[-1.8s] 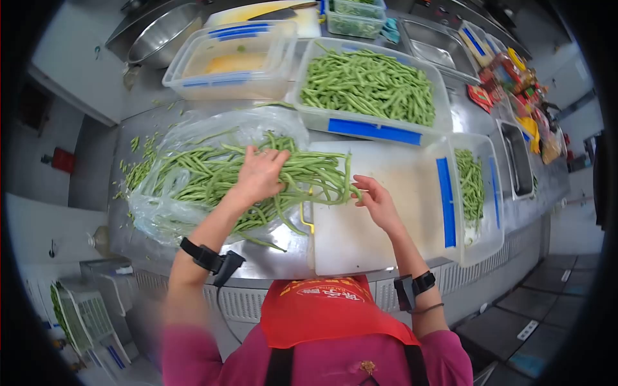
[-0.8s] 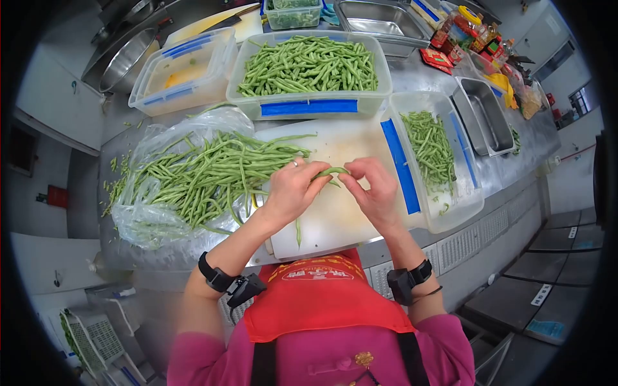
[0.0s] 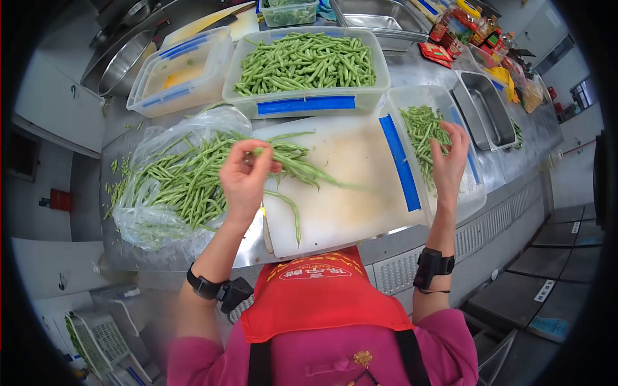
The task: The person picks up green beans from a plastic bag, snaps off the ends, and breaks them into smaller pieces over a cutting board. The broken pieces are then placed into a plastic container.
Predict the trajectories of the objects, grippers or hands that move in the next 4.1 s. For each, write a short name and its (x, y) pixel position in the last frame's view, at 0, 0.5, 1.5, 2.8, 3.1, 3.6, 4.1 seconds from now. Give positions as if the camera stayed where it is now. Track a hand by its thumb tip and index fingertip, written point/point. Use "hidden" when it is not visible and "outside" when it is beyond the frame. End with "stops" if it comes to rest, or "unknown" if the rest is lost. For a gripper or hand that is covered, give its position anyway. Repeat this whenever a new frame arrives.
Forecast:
long green bean: (299, 165) (336, 168) (314, 172) (296, 204) (256, 203) hidden hidden
long green bean: hidden hidden hidden hidden hidden (293, 160) (293, 146)
left hand: (270, 154)/(267, 148) (285, 183)/(290, 181) (300, 200)/(299, 202) (303, 192)/(298, 191) (255, 180)/(255, 181) (288, 166)/(285, 153) (262, 168)/(260, 154)
right hand: (419, 141)/(422, 133) (345, 161)/(342, 162) (310, 166)/(308, 173) (352, 163)/(350, 174) (369, 135)/(372, 125) (302, 156)/(304, 153) (415, 132)/(415, 122)

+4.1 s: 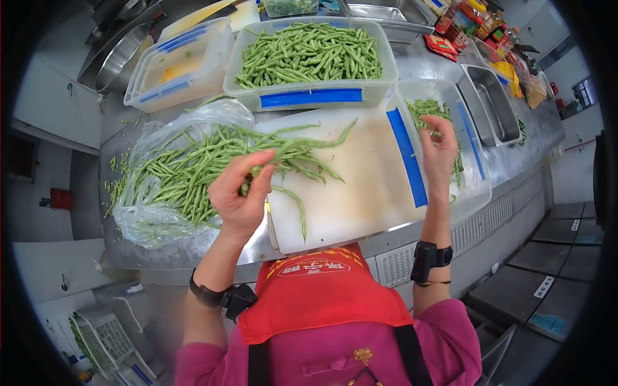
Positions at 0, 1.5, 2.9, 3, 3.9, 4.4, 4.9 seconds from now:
long green bean: (304, 144) (314, 179) (279, 195) (273, 194) hidden hidden hidden
long green bean: hidden hidden hidden hidden (296, 154) (313, 151) (328, 152)
handful of green bean pieces: (247, 183) (268, 181) (276, 192) (272, 193) (272, 176) (250, 191) (256, 208)
left hand: (271, 168)/(269, 153) (285, 174)/(295, 179) (283, 169)/(281, 171) (272, 162)/(270, 167) (297, 162)/(295, 148) (239, 156)/(244, 152) (274, 185)/(280, 193)
right hand: (426, 128)/(426, 119) (323, 160)/(317, 160) (410, 130)/(413, 128) (417, 128)/(425, 120) (410, 139)/(410, 132) (320, 202)/(309, 193) (331, 155)/(323, 156)

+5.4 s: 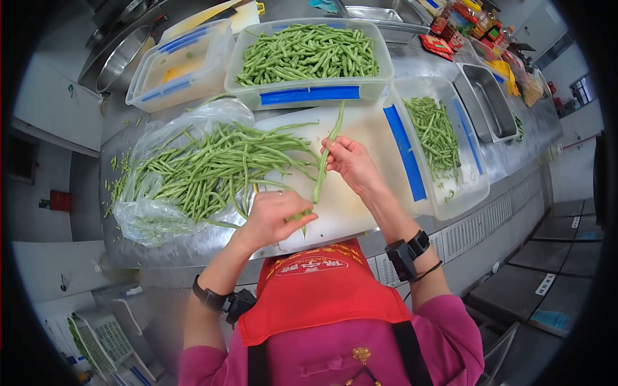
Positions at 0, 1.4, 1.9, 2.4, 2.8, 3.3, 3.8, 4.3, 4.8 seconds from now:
long green bean: (325, 159) (302, 178) (298, 185) hidden hidden hidden hidden hidden hidden
long green bean: hidden hidden hidden (301, 148) (311, 165) (292, 141) (337, 150) (332, 155) (318, 167)
handful of green bean pieces: (297, 215) (284, 187) (288, 193) (259, 191) (258, 185) (256, 173) (278, 201) (293, 193) (283, 190)
left hand: (313, 217)/(307, 210) (301, 194)/(291, 188) (302, 193)/(299, 186) (255, 164)/(255, 165) (303, 186)/(307, 174) (276, 159)/(274, 145) (293, 190)/(296, 177) (310, 197)/(302, 193) (306, 188)/(296, 184)
right hand: (331, 141)/(325, 146) (300, 167)/(304, 169) (307, 165)/(305, 171) (362, 155)/(367, 143) (316, 184)/(319, 180) (419, 125)/(420, 114) (351, 133)/(340, 132) (337, 139)/(332, 137) (317, 153)/(314, 164)

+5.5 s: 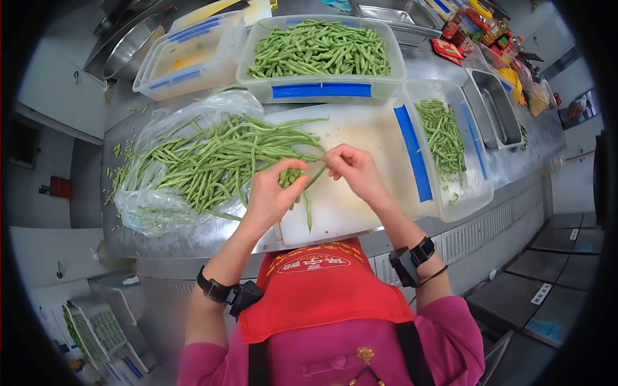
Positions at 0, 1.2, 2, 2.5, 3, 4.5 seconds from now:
long green bean: hidden hidden (340, 171) (330, 144) (332, 145) (317, 187)
left hand: (308, 182)/(302, 178) (242, 25)/(237, 31) (345, 178)/(351, 167) (302, 141)/(302, 134) (279, 154)/(277, 151) (307, 173)/(306, 179)
right hand: (330, 158)/(325, 160) (375, 166)/(374, 159) (357, 177)/(360, 172) (435, 133)/(429, 130) (357, 158)/(366, 128) (322, 167)/(325, 172)

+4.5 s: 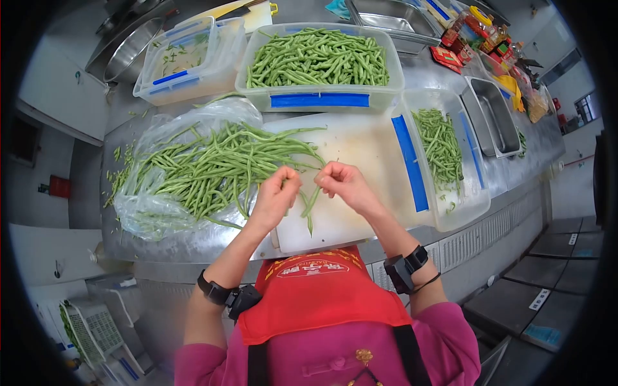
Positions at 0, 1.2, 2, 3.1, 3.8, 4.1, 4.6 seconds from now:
long green bean: (313, 198) (273, 190) hidden hidden hidden hidden hidden
long green bean: hidden (289, 147) (309, 133) (333, 168) (326, 182) (324, 178) (311, 178)
handful of green bean pieces: hidden hidden (245, 174) (297, 210) (285, 197) (281, 192) (293, 197)
left hand: (303, 184)/(302, 189) (290, 183)/(290, 177) (260, 160)/(264, 151) (319, 209)/(323, 211) (321, 209)/(313, 204) (296, 175)/(288, 177) (308, 191)/(303, 188)
right hand: (318, 178)/(321, 183) (313, 152)/(317, 149) (429, 138)/(433, 132) (339, 148)/(336, 154) (327, 153)/(322, 167) (318, 162)/(325, 168) (324, 168)/(322, 165)

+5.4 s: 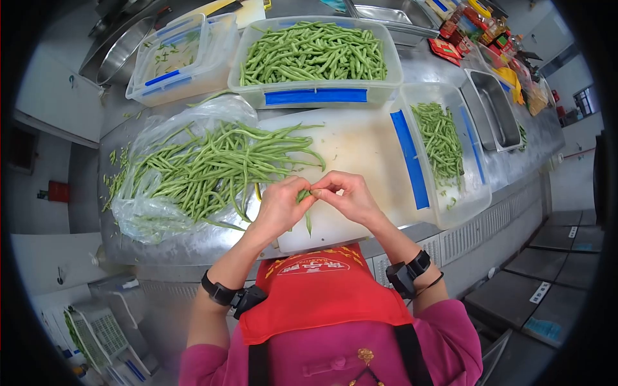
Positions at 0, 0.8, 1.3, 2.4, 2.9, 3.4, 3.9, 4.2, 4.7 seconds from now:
long green bean: (301, 150) (307, 153) (334, 158) (355, 165) (344, 161) (329, 178) (337, 192) (326, 184) (315, 189)
handful of green bean pieces: (301, 196) (281, 199) hidden (294, 187) (295, 215) (297, 192) (312, 211) (301, 194) (307, 196)
left hand: (315, 198)/(309, 189) (290, 179)/(288, 178) (333, 167)/(337, 153) (310, 176)/(306, 166) (321, 204)/(316, 212) (316, 184)/(312, 187) (328, 216)/(326, 207) (322, 194)/(316, 187) (322, 194)/(317, 191)
right hand: (319, 192)/(316, 189) (334, 167)/(338, 161) (347, 164)/(351, 159) (368, 154)/(365, 143) (344, 146)/(346, 149) (339, 148)/(330, 163) (334, 152)/(329, 158) (326, 161)/(326, 166) (329, 186)/(329, 183)

